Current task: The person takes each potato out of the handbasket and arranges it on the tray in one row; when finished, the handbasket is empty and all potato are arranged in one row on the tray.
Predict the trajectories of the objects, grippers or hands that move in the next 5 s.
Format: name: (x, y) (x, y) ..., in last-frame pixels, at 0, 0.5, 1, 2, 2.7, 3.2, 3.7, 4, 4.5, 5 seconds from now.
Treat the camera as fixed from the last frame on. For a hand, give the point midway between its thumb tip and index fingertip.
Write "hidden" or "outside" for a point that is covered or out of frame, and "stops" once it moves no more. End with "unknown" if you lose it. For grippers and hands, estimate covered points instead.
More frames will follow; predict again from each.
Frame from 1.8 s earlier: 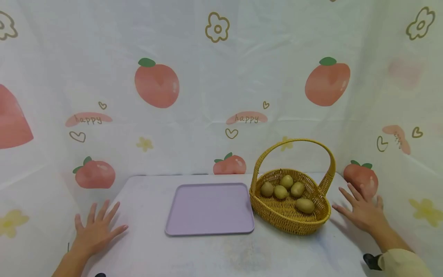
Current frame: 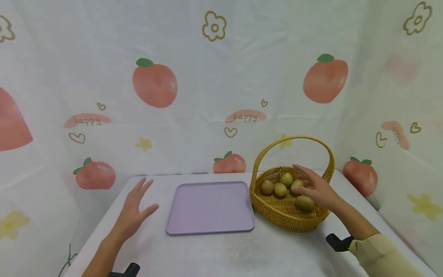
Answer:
brownish potato: (267, 187) (267, 187) (267, 187) (267, 189) (273, 183) (275, 180) (263, 181) (247, 183) (222, 190) (204, 194)
left hand: (152, 194) (161, 201) (165, 212) (166, 223) (166, 223) (170, 221) stops
right hand: (292, 177) (277, 170) (269, 178) (267, 189) (272, 184) (273, 181) (259, 181) (244, 183) (218, 190) (199, 196)

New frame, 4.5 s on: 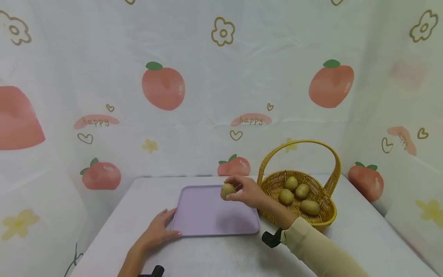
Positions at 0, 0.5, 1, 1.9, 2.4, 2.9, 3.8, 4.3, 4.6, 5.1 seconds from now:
brownish potato: (228, 192) (210, 196) (197, 209) (179, 217) (178, 220) stops
right hand: (224, 192) (205, 197) (193, 210) (177, 217) (178, 220) (198, 217) (248, 197) (269, 184) (275, 179) (285, 175)

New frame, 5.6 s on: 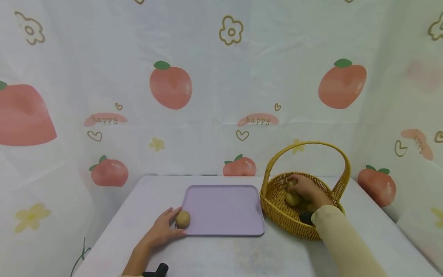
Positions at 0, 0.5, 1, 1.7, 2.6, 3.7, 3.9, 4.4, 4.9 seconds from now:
yellow potato: (291, 186) (288, 187) (287, 188) (291, 178) (283, 186) (235, 209) (226, 212) (208, 214) (197, 216)
right hand: (287, 186) (285, 187) (284, 188) (287, 179) (276, 187) (229, 213) (221, 215) (202, 217) (190, 219)

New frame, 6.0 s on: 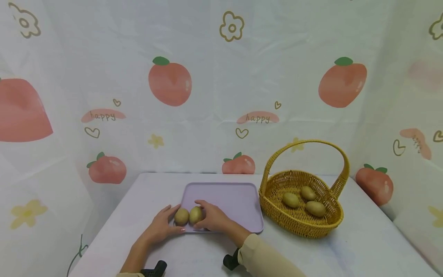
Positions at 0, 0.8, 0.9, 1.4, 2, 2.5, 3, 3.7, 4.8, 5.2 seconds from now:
yellow potato: (291, 200) (291, 200) (291, 200) (291, 200) (291, 200) (290, 200) (288, 193) (288, 187) (246, 205) (227, 209)
right hand: (191, 216) (222, 207) (228, 204) (258, 194) (276, 187) (281, 201) (283, 199) (283, 191) (239, 209) (221, 213)

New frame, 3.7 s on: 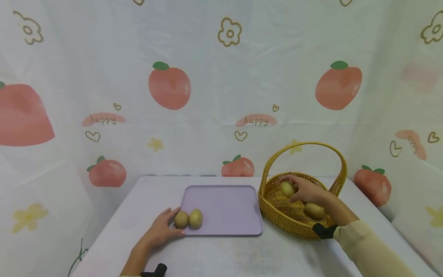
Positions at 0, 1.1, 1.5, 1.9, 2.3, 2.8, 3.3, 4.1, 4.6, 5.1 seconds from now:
yellow potato: (287, 189) (246, 206) (227, 211) (212, 218) stops
right hand: (282, 193) (239, 210) (221, 215) (206, 220) (203, 220) (216, 214) (248, 196) (277, 181) (288, 181) (287, 193)

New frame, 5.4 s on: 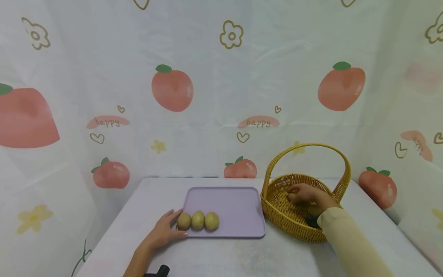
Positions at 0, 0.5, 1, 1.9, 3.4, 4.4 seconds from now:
oblong yellow-brown potato: (295, 198) (292, 197) (289, 190) (275, 204) (226, 222) (226, 222)
right hand: (289, 200) (288, 199) (280, 191) (269, 206) (220, 221) (239, 210)

